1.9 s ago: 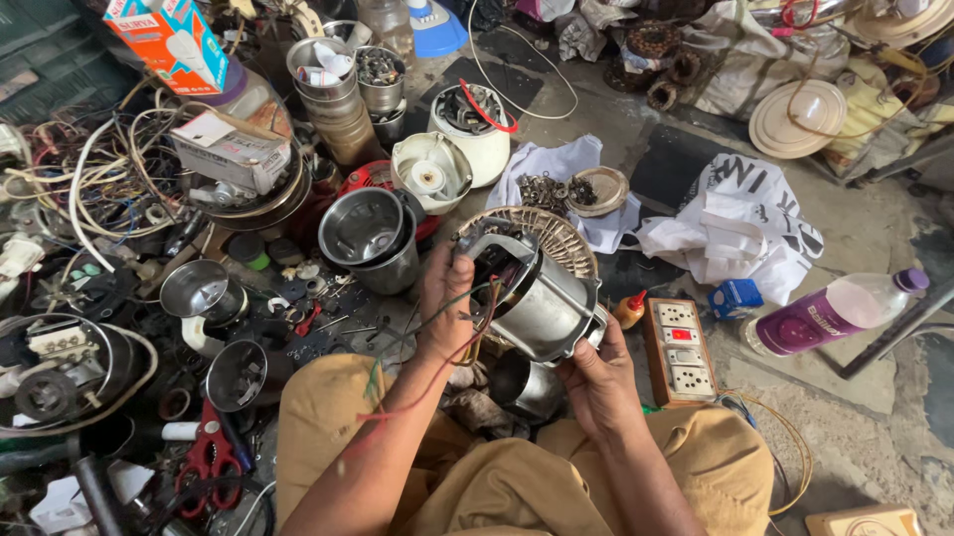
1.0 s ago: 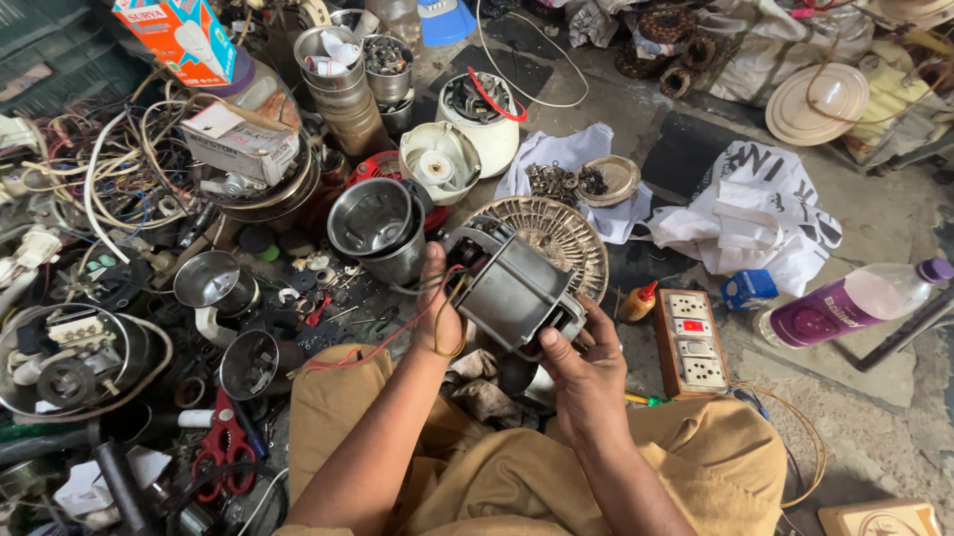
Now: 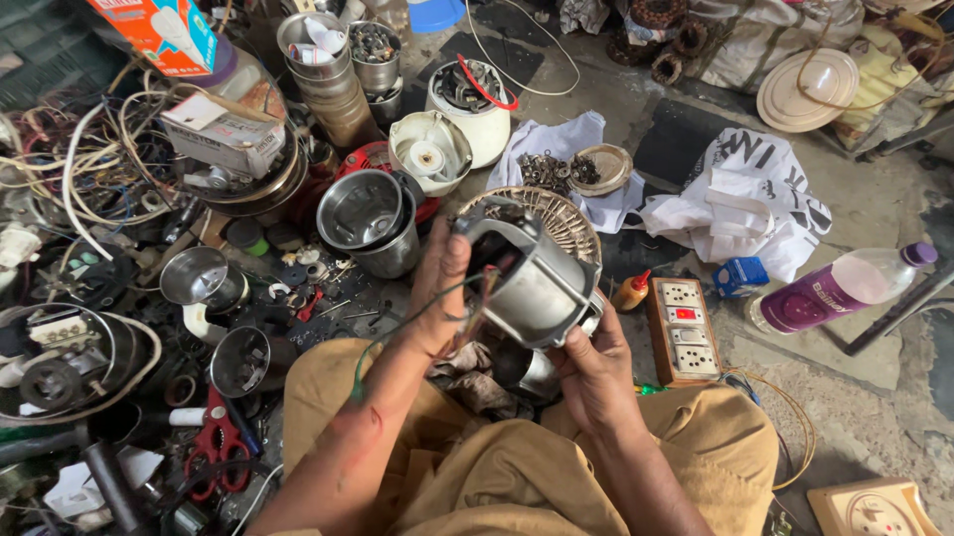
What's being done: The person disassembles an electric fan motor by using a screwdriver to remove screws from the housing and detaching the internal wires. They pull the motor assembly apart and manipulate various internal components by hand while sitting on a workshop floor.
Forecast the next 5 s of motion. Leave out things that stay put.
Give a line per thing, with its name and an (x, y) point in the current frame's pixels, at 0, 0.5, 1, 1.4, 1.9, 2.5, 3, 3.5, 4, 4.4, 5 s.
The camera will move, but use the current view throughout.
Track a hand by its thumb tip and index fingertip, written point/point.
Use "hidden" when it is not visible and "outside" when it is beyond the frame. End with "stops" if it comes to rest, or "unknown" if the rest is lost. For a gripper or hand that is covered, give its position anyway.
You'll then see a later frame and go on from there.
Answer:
silver electric motor with wires: (529, 283) (517, 291) (503, 288) (507, 287) (522, 288) (527, 286) (526, 209) (524, 214) (536, 223) (543, 221) (529, 220)
yellow-handled screwdriver: hidden hidden hidden hidden hidden hidden (595, 369) (595, 369) (595, 369) (593, 374) (635, 199)
left hand: (457, 248)/(481, 217) (445, 253)/(471, 225) (420, 241)/(463, 245) (432, 237)/(457, 207) (441, 242)/(478, 208) (467, 253)/(486, 212) (513, 185)/(490, 166) (538, 198)/(507, 167) (552, 226)/(522, 182) (553, 226)/(523, 182) (549, 213)/(545, 170)
right hand: (574, 330)/(581, 286) (564, 338)/(574, 294) (553, 350)/(568, 282) (555, 352)/(567, 287) (562, 357)/(575, 287) (571, 350)/(576, 289) (570, 237)/(558, 216) (553, 253)/(538, 236) (633, 292)/(630, 288) (606, 383)/(608, 375) (654, 209)/(661, 189)

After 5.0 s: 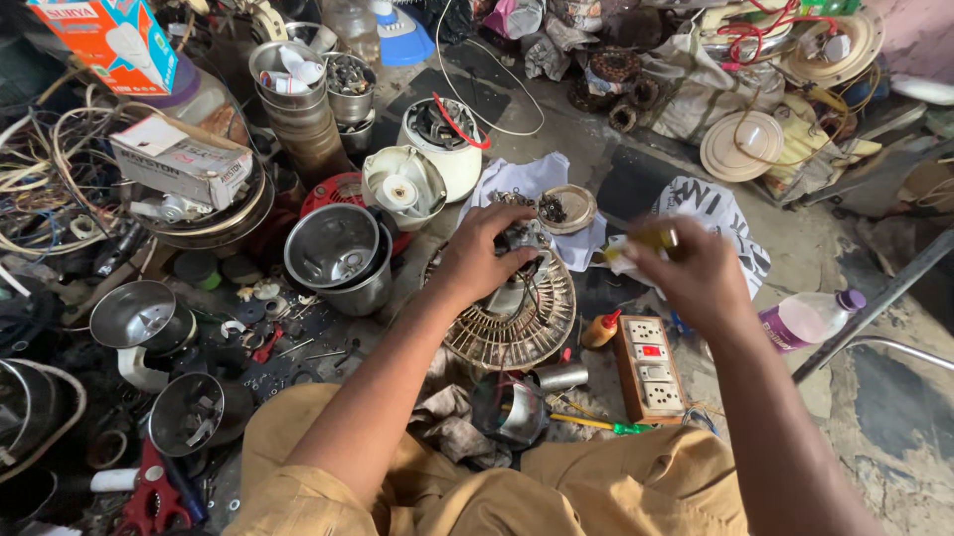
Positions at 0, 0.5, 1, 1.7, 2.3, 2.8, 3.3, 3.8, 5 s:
yellow-handled screwdriver: (626, 247) (544, 182) (543, 188) (539, 203) (539, 193) (586, 179) (558, 244) (531, 239) (531, 247)
left hand: (535, 255)/(533, 211) (532, 262)/(524, 218) (534, 259)/(525, 220) (533, 264)/(526, 222) (534, 263)/(526, 219) (469, 221)/(461, 195) (511, 319)/(469, 252) (512, 324)/(479, 259) (517, 328)/(482, 263)
right hand: (637, 255)/(642, 235) (533, 181)/(555, 149) (541, 184)/(550, 155) (539, 190)/(542, 179) (543, 194)/(533, 173) (610, 174)/(616, 164) (525, 272)/(538, 224) (532, 280)/(506, 223) (541, 279)/(513, 229)

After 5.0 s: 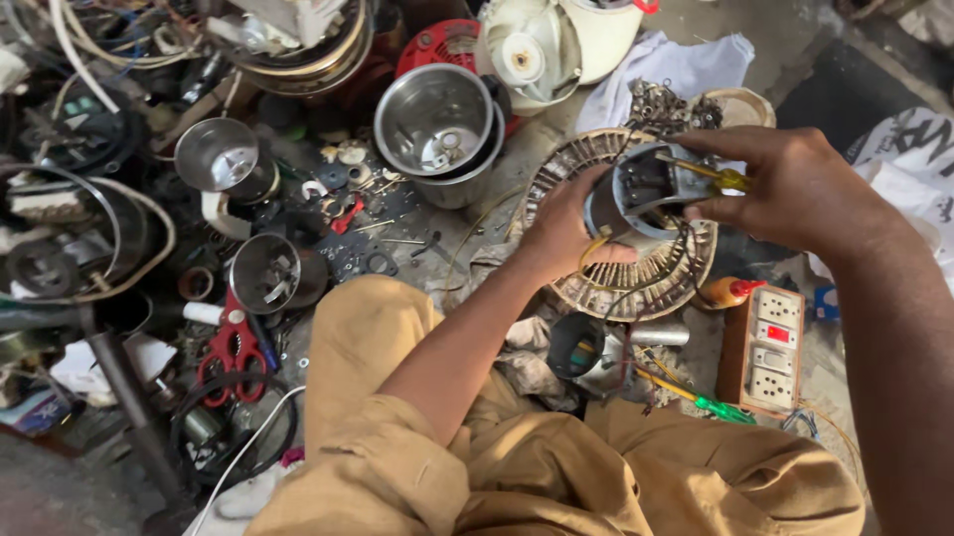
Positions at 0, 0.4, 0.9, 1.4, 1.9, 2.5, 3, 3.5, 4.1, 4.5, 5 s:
yellow-handled screwdriver: (715, 176) (726, 168) (876, 239) (749, 312) (705, 312) (712, 309) (711, 305) (714, 294) (753, 220) (689, 193) (686, 188)
left hand: (633, 261)/(612, 168) (639, 257)/(613, 164) (439, 228)/(441, 228) (426, 221)/(427, 221) (589, 225)/(602, 206) (630, 227)/(645, 216) (627, 228)/(647, 215) (632, 225)/(647, 212) (644, 223)/(620, 205) (644, 219)/(624, 208) (638, 216)/(621, 209)
right hand: (696, 215)/(683, 136) (703, 214)/(689, 134) (804, 227)/(815, 211) (707, 313)/(709, 300) (681, 305)/(684, 290) (686, 305)/(691, 291) (690, 305)/(696, 289) (703, 304)/(703, 286) (779, 224)/(830, 180) (700, 196)/(735, 134) (698, 186)/(745, 124)

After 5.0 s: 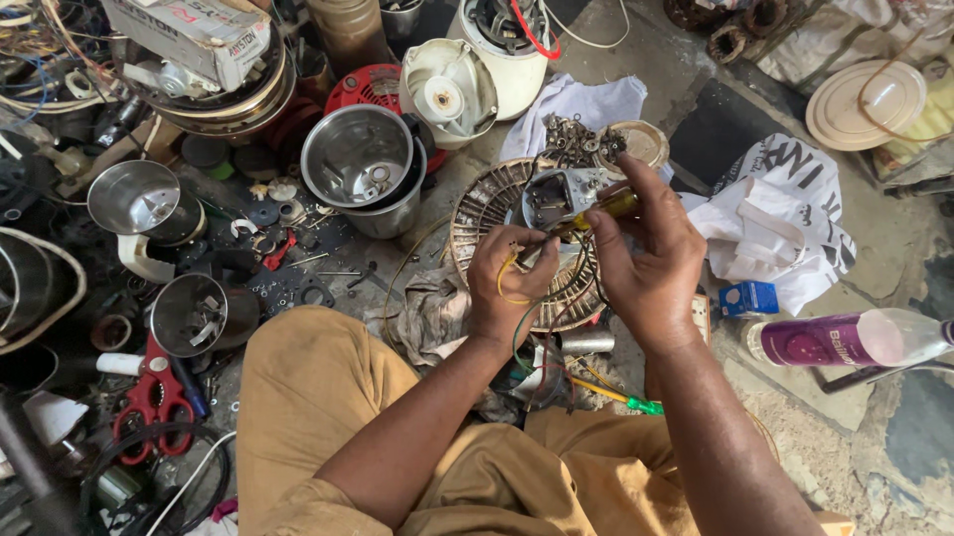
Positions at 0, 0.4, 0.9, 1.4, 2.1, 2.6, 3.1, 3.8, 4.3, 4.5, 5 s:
yellow-handled screwdriver: (587, 217) (590, 216) (578, 205) (587, 196) (573, 209) (586, 204) (587, 209) (587, 212) (586, 218) (587, 222) (586, 211)
left hand: (553, 244)/(538, 239) (555, 246)/(537, 241) (552, 246)/(535, 241) (554, 256)/(533, 244) (552, 274)/(538, 172) (556, 261)/(550, 166) (559, 264)/(551, 165) (560, 260)/(552, 164) (453, 304)/(458, 271) (347, 268)/(347, 251) (356, 236)/(358, 238)
right hand: (598, 215)/(626, 161) (579, 214)/(608, 161) (567, 210)/(578, 148) (577, 202)/(597, 142) (571, 208)/(567, 153) (573, 207)/(592, 150) (571, 212)/(588, 152) (571, 212)/(586, 148) (595, 220)/(601, 158) (591, 209)/(600, 149) (596, 213)/(614, 148)

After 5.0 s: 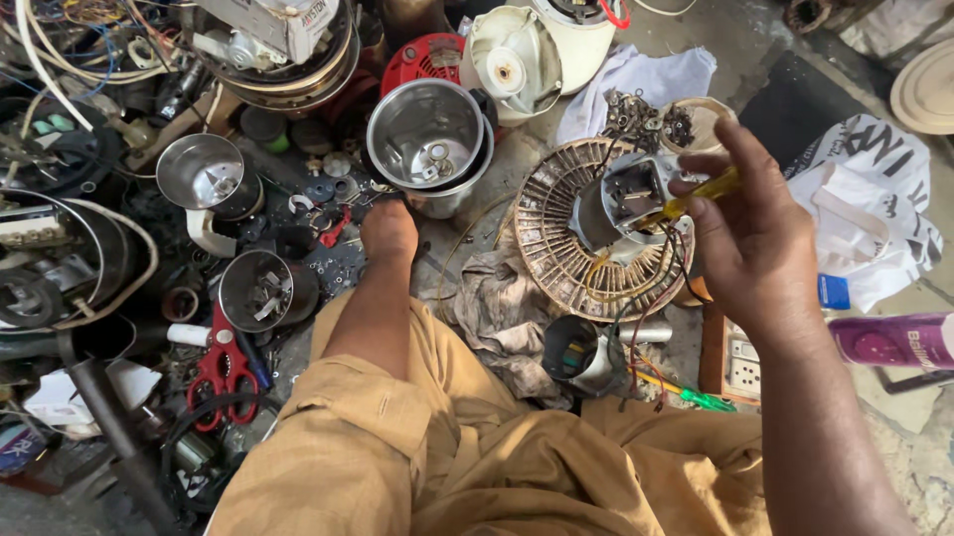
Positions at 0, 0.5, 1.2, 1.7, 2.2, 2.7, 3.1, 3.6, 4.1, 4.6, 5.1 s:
silver electric motor with wires: (622, 204) (622, 204) (622, 204) (622, 204) (622, 204) (622, 204) (622, 204) (649, 180) (631, 190) (619, 194) (624, 195)
yellow-handled screwdriver: (683, 204) (670, 198) (688, 204) (684, 206) (694, 214) (689, 212) (769, 306) (794, 304) (726, 229) (716, 228) (707, 227)
left hand: (399, 215)/(401, 217) (401, 214)/(399, 216) (433, 252)/(418, 251) (496, 237)/(491, 235) (504, 229)/(500, 225) (616, 228)/(608, 215) (738, 313)/(742, 296) (636, 191)/(667, 126) (624, 161)/(692, 129) (616, 151)/(692, 136) (626, 153)/(705, 128)
right hand: (695, 206)/(725, 132) (666, 195)/(684, 133) (694, 197)/(723, 123) (667, 200)/(697, 137) (700, 210)/(728, 141) (675, 202)/(715, 150) (733, 288)/(726, 276) (787, 257)/(780, 245) (703, 208)/(707, 200) (695, 221)/(692, 197) (685, 218)/(687, 200)

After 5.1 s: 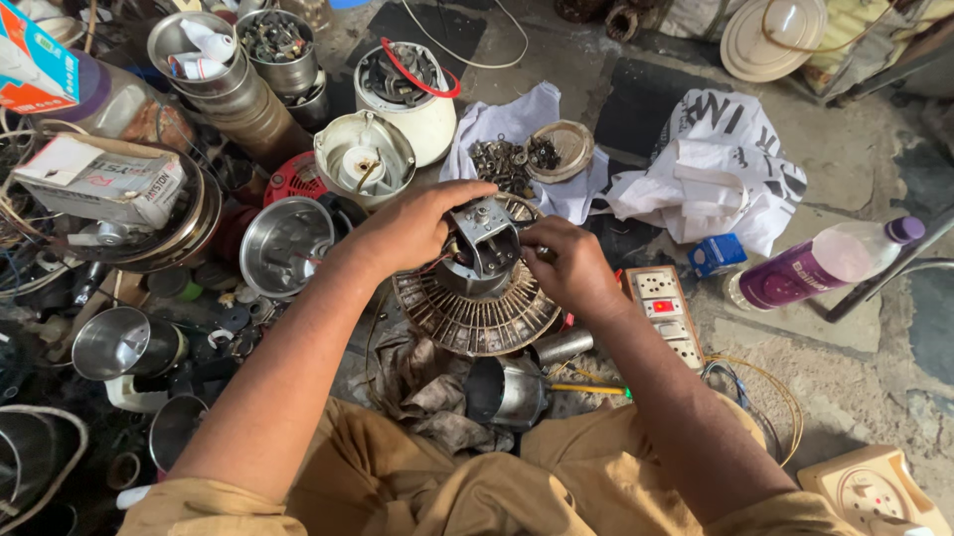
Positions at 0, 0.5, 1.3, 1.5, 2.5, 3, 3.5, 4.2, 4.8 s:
yellow-handled screwdriver: (557, 249) (552, 250) (552, 265) (551, 262) (547, 275) (547, 274) (550, 266) (551, 267) (545, 201)
left hand: (445, 218)/(494, 179) (490, 337)/(456, 300) (505, 285)/(455, 234) (505, 285)/(453, 234) (503, 287)/(452, 241) (504, 290)/(453, 242) (502, 290)/(453, 240) stops
right hand: (524, 251)/(519, 236) (524, 262)/(521, 255) (520, 265)/(518, 259) (518, 261)/(516, 257) (517, 266)/(521, 261) (517, 270)/(520, 259) (513, 271)/(520, 261) (520, 273)/(521, 266) (558, 173)/(557, 142)

